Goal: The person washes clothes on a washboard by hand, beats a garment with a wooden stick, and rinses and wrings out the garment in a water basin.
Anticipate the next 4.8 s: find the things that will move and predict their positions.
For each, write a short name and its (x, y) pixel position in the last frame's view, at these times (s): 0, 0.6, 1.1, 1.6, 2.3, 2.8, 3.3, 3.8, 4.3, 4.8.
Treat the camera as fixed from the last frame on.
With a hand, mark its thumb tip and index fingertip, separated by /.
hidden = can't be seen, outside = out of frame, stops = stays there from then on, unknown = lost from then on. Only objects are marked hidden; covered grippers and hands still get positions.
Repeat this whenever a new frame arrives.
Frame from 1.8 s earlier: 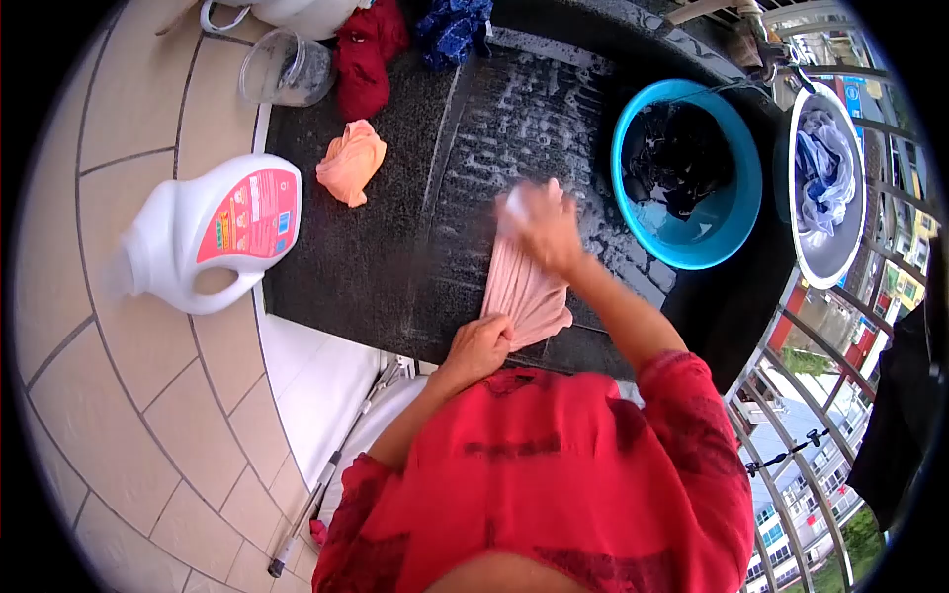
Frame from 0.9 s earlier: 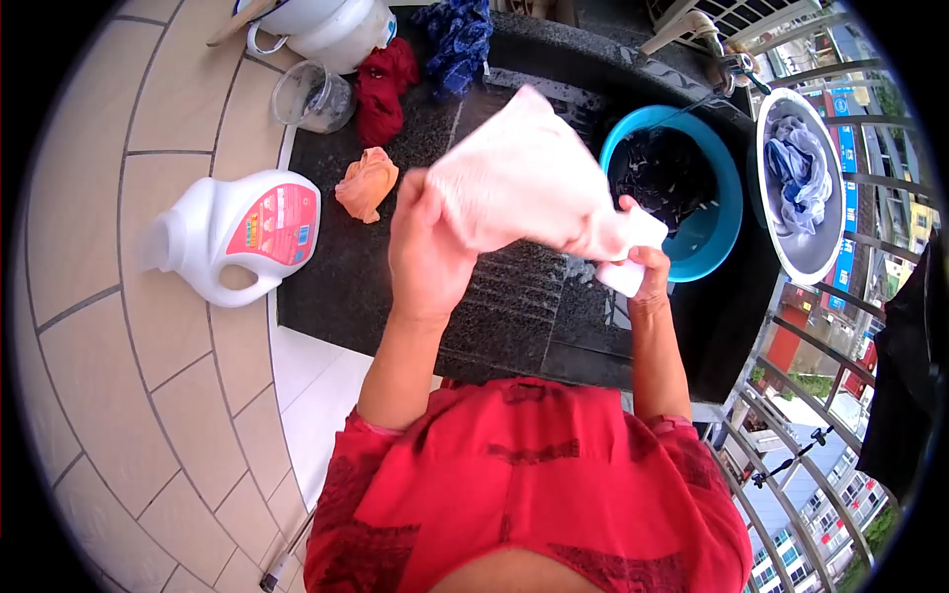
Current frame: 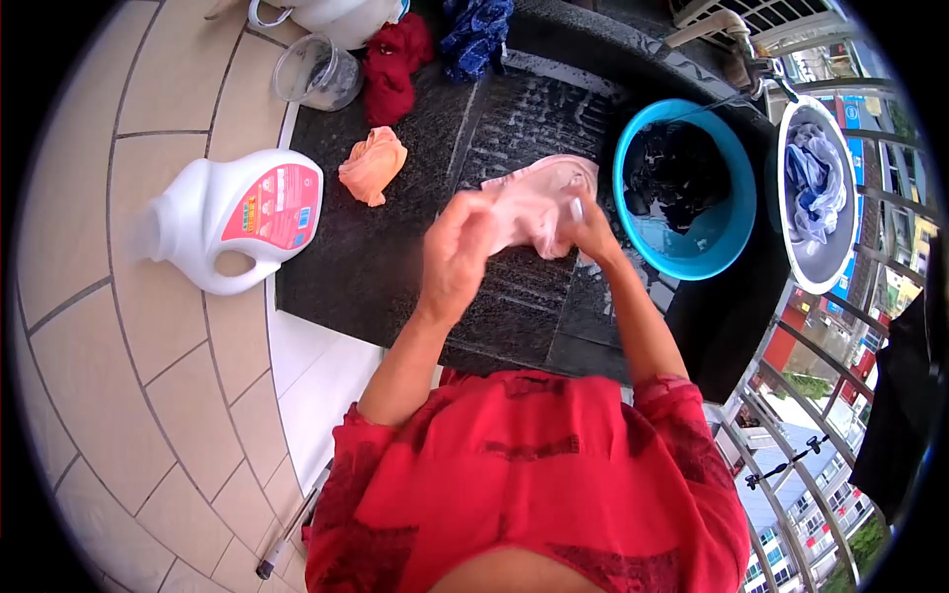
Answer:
light pink garment: (534, 205) (522, 224) (510, 249) (500, 216) (516, 208) (536, 222) (528, 262) (534, 237) (422, 119) (404, 123)
white scrub brush: (574, 212) (489, 266) (477, 197) (436, 137) (306, 65) stops
black garment: (675, 172) (675, 172) (675, 172) (675, 172) (675, 172) (675, 172) (675, 172) (675, 172) (689, 171) (770, 163)
left hand: (489, 220)/(496, 217) (492, 355)/(491, 358) (508, 295)/(502, 284) (539, 244)/(529, 222) (532, 245)/(499, 203) (541, 238)/(533, 198) (534, 285)/(532, 230) (539, 256)/(535, 204) (448, 129)/(412, 99) (624, 207)/(623, 145)
right hand: (567, 222)/(565, 196) (487, 277)/(481, 254) (477, 214)/(470, 177) (403, 114)/(390, 99) (512, 211)/(517, 186) (543, 215)/(542, 208) (535, 268)/(542, 261) (531, 222)/(536, 222) (640, 174)/(671, 160) (811, 200)/(814, 170)

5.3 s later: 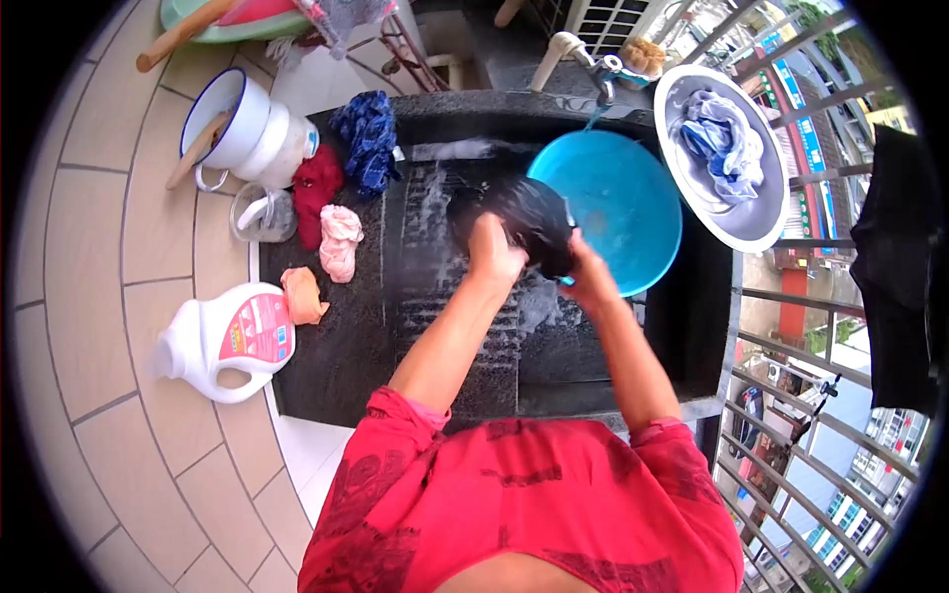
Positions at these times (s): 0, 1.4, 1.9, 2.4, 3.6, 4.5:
black garment: (526, 219) (469, 278) (470, 287) (478, 278) (483, 316) (484, 296)
left hand: (500, 199)/(522, 188) (477, 290)/(464, 259) (455, 242)/(451, 248) (463, 240)/(459, 241) (476, 305)/(471, 292) (471, 284)/(460, 272)
right hand: (573, 231)/(562, 239) (461, 269)/(464, 262) (467, 251)/(473, 253) (472, 241)/(478, 242) (489, 305)/(494, 305) (487, 260)/(502, 255)

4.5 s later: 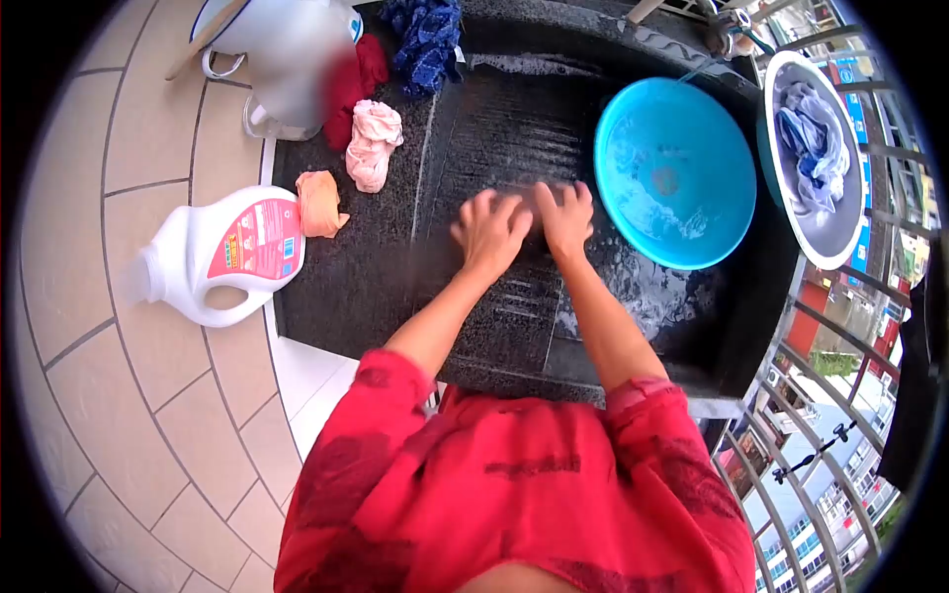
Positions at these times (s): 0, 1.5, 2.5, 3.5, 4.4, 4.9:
black garment: (531, 233) (550, 212) (704, 172) (833, 150) (751, 230) (707, 232)
left hand: (523, 218)/(512, 201) (543, 195)/(519, 175) (674, 184)/(679, 158) (666, 195)/(658, 167) (770, 216)/(759, 190) (701, 191)/(708, 191)
right hand: (544, 193)/(561, 191) (563, 207)/(575, 208) (719, 174)/(721, 156) unknown

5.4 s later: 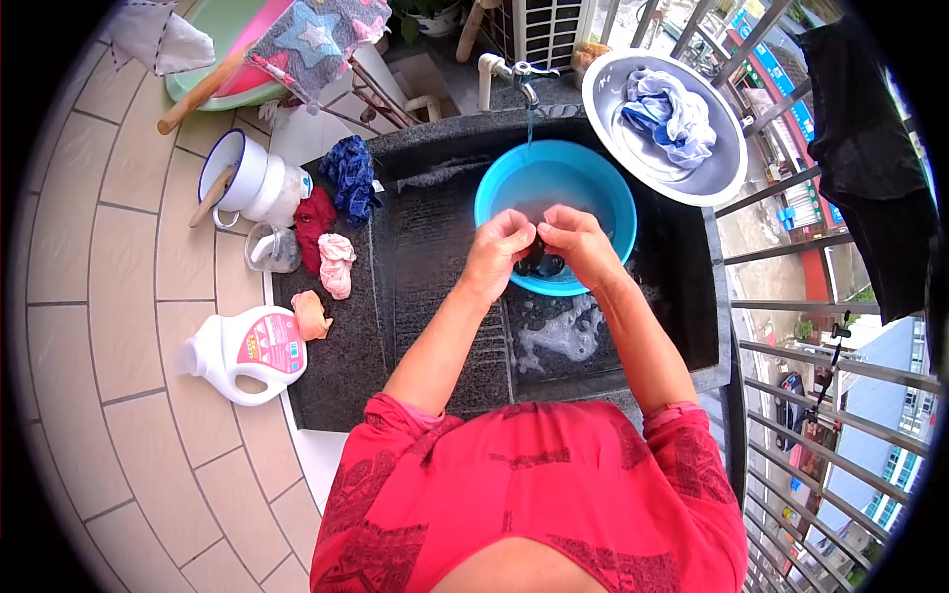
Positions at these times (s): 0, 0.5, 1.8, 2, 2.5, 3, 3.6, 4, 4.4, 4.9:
black garment: (538, 255) (542, 255) (534, 226) (539, 230) (490, 210) (461, 239) (523, 173) (545, 212) (549, 243) (539, 213)
left hand: (529, 225)/(526, 229) (527, 213)/(530, 219) (517, 204)/(520, 196) (531, 210)/(540, 202) (394, 178)/(409, 167) (328, 208)/(350, 193) (368, 158)/(415, 127) (512, 189)/(501, 179) (538, 214)/(530, 204) (453, 164)/(478, 171)
right hand: (542, 224)/(543, 229) (542, 221)/(543, 226) (537, 208)/(531, 185) (550, 210)/(547, 198) (588, 211)/(593, 196) (613, 249)/(612, 244) (695, 123)/(672, 85) (561, 198)/(595, 190) (546, 217)/(573, 208) (592, 235)/(607, 216)

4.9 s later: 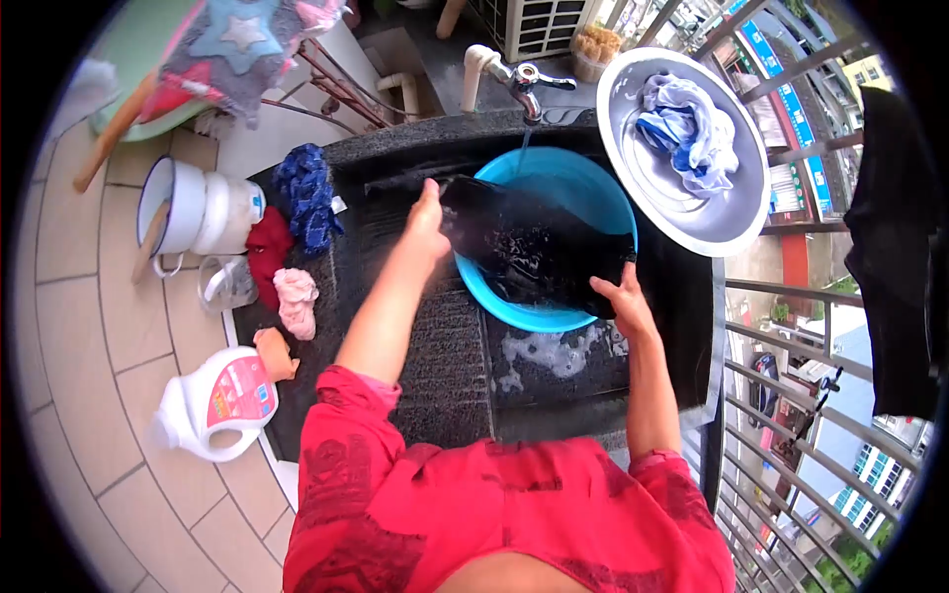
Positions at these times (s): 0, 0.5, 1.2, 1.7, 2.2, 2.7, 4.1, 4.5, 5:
black garment: (531, 246) (703, 281) (538, 254) (551, 265) (568, 263) (417, 348) (436, 374) (437, 334) (438, 327)

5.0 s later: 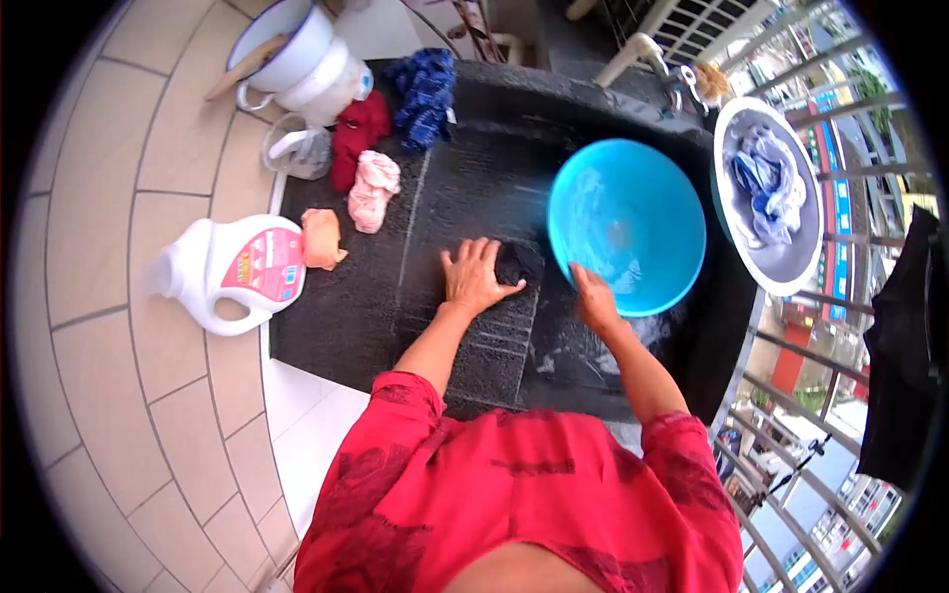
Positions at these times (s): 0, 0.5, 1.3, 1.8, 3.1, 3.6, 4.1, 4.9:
black garment: (507, 265) (498, 293) (495, 286) (497, 261) (486, 325) (487, 320) (492, 314) (500, 289)
left hand: (520, 282)/(495, 241) (511, 324)/(509, 284) (495, 260)/(487, 263) (498, 235)/(494, 236) (492, 298)/(490, 291) (490, 299)/(490, 295) (489, 292)/(487, 291) (496, 275)/(491, 273)
right hand: (586, 296)/(574, 265) (534, 262)/(533, 253) (503, 261)/(506, 266) (509, 231)/(516, 239) (501, 295)/(507, 298) (499, 299)/(503, 302) (499, 288)/(504, 293) (513, 272)/(517, 269)

